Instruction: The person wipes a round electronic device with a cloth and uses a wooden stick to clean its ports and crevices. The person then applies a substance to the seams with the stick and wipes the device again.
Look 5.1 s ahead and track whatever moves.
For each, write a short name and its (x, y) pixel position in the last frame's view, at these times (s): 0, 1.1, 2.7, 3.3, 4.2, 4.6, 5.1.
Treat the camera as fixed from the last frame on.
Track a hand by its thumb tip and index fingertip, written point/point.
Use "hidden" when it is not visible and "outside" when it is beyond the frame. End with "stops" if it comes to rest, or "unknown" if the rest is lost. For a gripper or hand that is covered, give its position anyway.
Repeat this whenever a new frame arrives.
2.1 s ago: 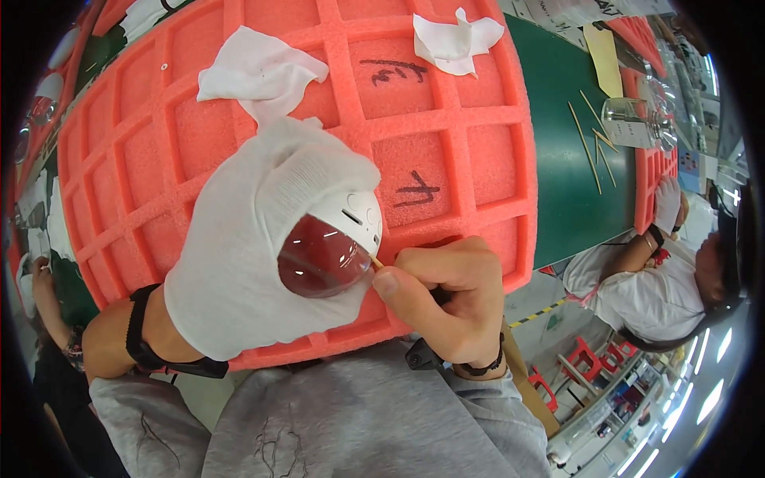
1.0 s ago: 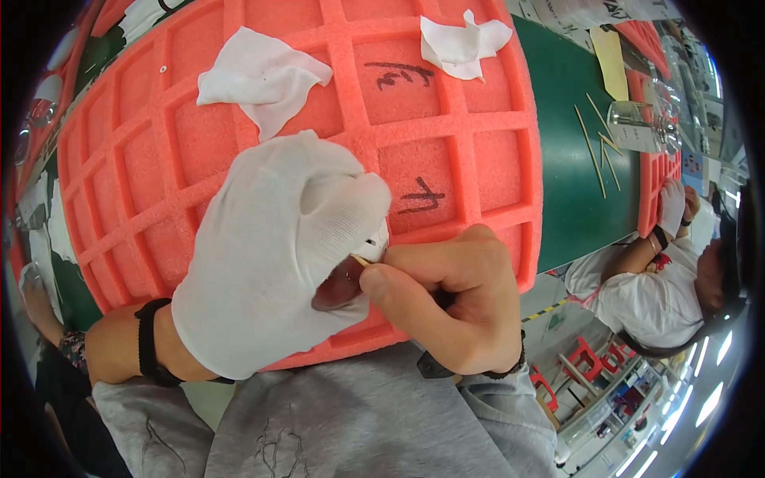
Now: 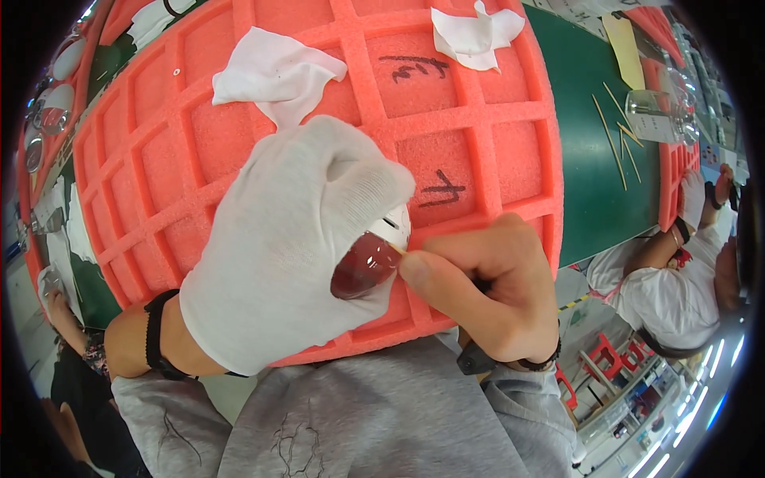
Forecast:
round white and red device: (372, 252) (369, 259) (335, 250) (318, 248) (331, 244) (338, 242) (329, 257)
thin wooden stick: (399, 250) (483, 232) (456, 461) (457, 221) (412, 224) (409, 253) (373, 263)
left hand: (365, 260)/(398, 189) (366, 285)/(396, 192) (330, 289)/(385, 208) (320, 280)/(359, 221) (359, 268)/(370, 199) (361, 290)/(378, 203) (360, 272)/(389, 223)
right hand: (408, 264)/(422, 296) (430, 249)/(449, 259) (449, 477)/(460, 442) (463, 242)/(420, 258) (432, 243)/(407, 248) (414, 267)/(400, 267) (389, 277)/(389, 274)

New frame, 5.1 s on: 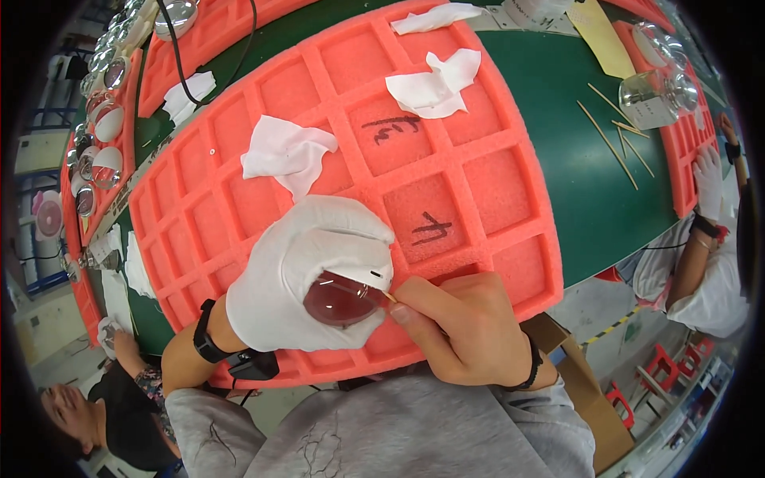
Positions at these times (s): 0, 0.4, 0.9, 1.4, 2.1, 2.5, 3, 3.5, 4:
thin wooden stick: (390, 298) (377, 302) (381, 309) (371, 299) (383, 298) (381, 298) (382, 296) (384, 293) (387, 292)
left hand: (378, 306)/(387, 262) (370, 315)/(382, 271) (357, 326)/(378, 286) (359, 324)/(380, 284) (363, 315)/(387, 271) (365, 314)/(390, 271) (365, 316)/(388, 271) stops
right hand: (405, 310)/(404, 306) (393, 315)/(393, 311) (394, 319)/(393, 317) (385, 312)/(389, 320) (395, 308)/(397, 325) stops

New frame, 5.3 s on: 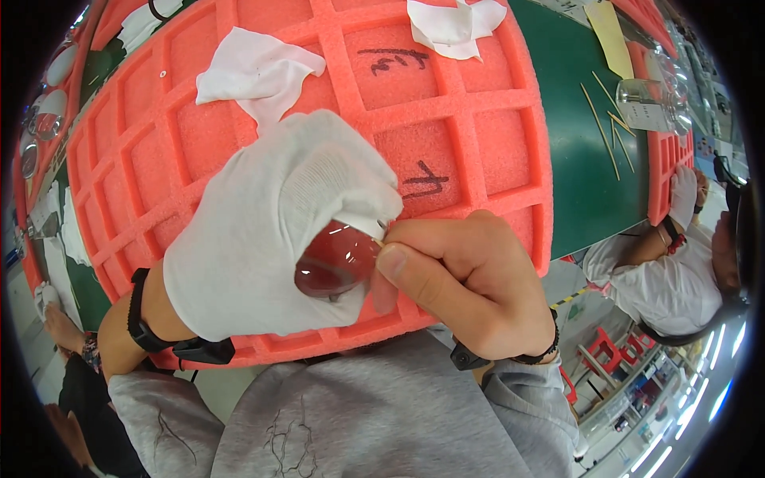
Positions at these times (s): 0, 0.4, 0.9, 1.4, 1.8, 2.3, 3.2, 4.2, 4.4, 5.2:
thin wooden stick: (379, 244) (377, 247) (378, 245) (385, 244) (381, 241) hidden hidden (500, 199) (494, 196) (477, 188)
left hand: (348, 274)/(384, 221) (343, 277)/(374, 217) (345, 280)/(381, 225) (355, 279)/(379, 217) (352, 274)/(383, 221) (351, 279)/(391, 183) (339, 281)/(404, 226) (357, 284)/(380, 200) (354, 291)/(381, 205) (349, 292)/(384, 205)
right hand: (390, 256)/(384, 293) (389, 257)/(383, 295) (390, 261)/(385, 298) (395, 262)/(393, 292) (392, 256)/(393, 287) (427, 200)/(412, 250) (640, 428)/outside (512, 193)/(434, 214) (511, 193)/(438, 207) (480, 184)/(418, 190)

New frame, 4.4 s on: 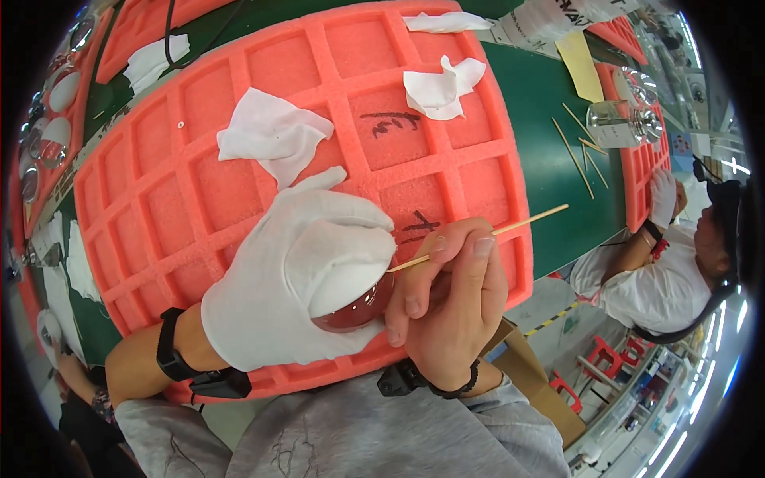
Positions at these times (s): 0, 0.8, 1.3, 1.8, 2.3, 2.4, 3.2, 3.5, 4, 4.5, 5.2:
round white and red device: (351, 294) (342, 295) (340, 297) (353, 291) (359, 299) (359, 299) (368, 303) (368, 306) (374, 300) (378, 300) (379, 307)
thin wooden stick: (478, 238) (464, 230) (470, 232) (476, 233) (495, 247) (498, 247) (485, 249) (480, 251) (486, 243) stops
left hand: (364, 324)/(388, 252) (360, 326)/(390, 252) (363, 324)/(390, 256) (377, 324)/(397, 253) (372, 319)/(396, 251) (372, 318)/(399, 254) (375, 315)/(410, 255) (375, 313)/(408, 252) (382, 310)/(414, 250) (384, 310)/(419, 248) (388, 315)/(421, 245)
right hand: (492, 234)/(433, 250) (466, 227)/(415, 236) (465, 228)/(418, 244) (474, 228)/(428, 244) (482, 244)/(426, 264) (482, 247)/(425, 266) (480, 251)/(423, 269) (483, 248)/(424, 269) (492, 245)/(432, 266) (494, 235)/(435, 258) unknown

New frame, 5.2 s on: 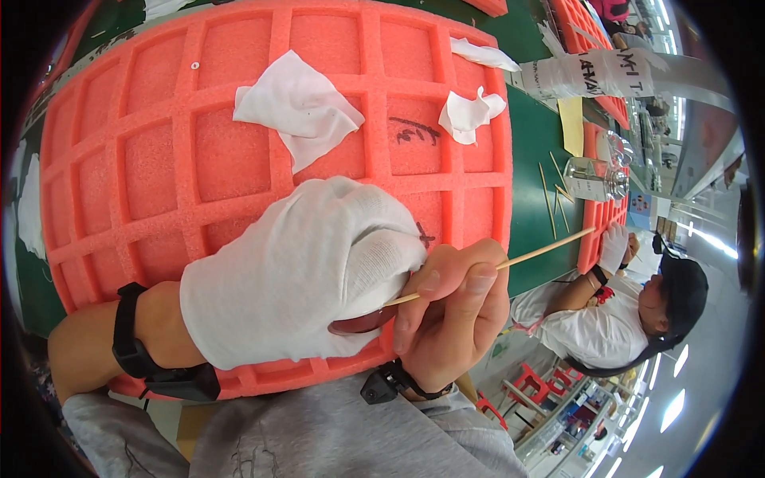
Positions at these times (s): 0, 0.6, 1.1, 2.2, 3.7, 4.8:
round white and red device: (365, 315) (362, 309) (365, 317) (367, 320) (382, 284) (384, 279)
thin wooden stick: (490, 272) (489, 273) (490, 302) (477, 317) (498, 268) (486, 303)
left hand: (366, 324)/(424, 262) (357, 316)/(408, 258) (358, 315)/(400, 263) (354, 315)/(397, 264) (331, 274)/(366, 217) (343, 279)/(370, 214)

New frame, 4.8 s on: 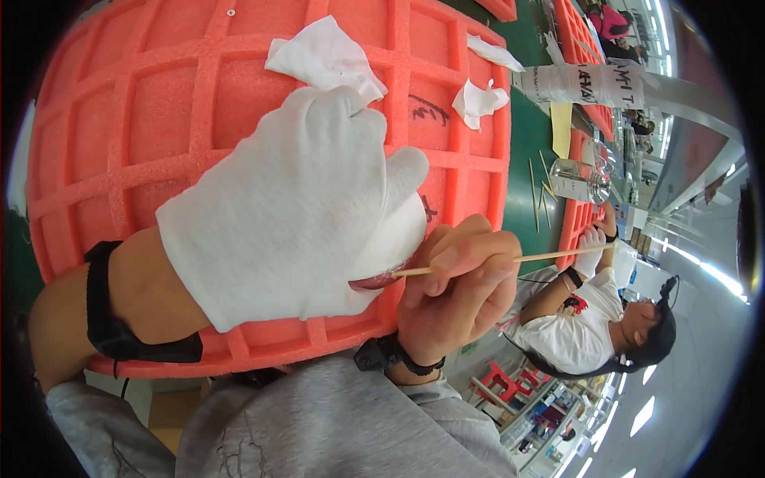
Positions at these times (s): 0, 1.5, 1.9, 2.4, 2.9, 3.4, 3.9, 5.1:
round white and red device: (391, 247) (389, 243) (381, 251) (382, 246) (380, 245) (367, 242) (370, 233) (365, 235)
thin wooden stick: (507, 261) (457, 290) (504, 277) (499, 290) (481, 282) (432, 309) (359, 337) (325, 336)
left hand: (342, 251)/(384, 177) (327, 255)/(364, 186) (325, 263)/(360, 188) (325, 266)/(371, 176) (322, 261)/(384, 176) (339, 263)/(400, 185) (347, 244)/(375, 177) (355, 266)/(394, 216)
right hand: (499, 258)/(438, 256) (456, 294)/(405, 269) (505, 278)/(438, 268) (487, 300)/(420, 272) (468, 299)/(407, 283) (411, 267)/(422, 250) (401, 254)/(421, 244) (397, 287)/(405, 285)

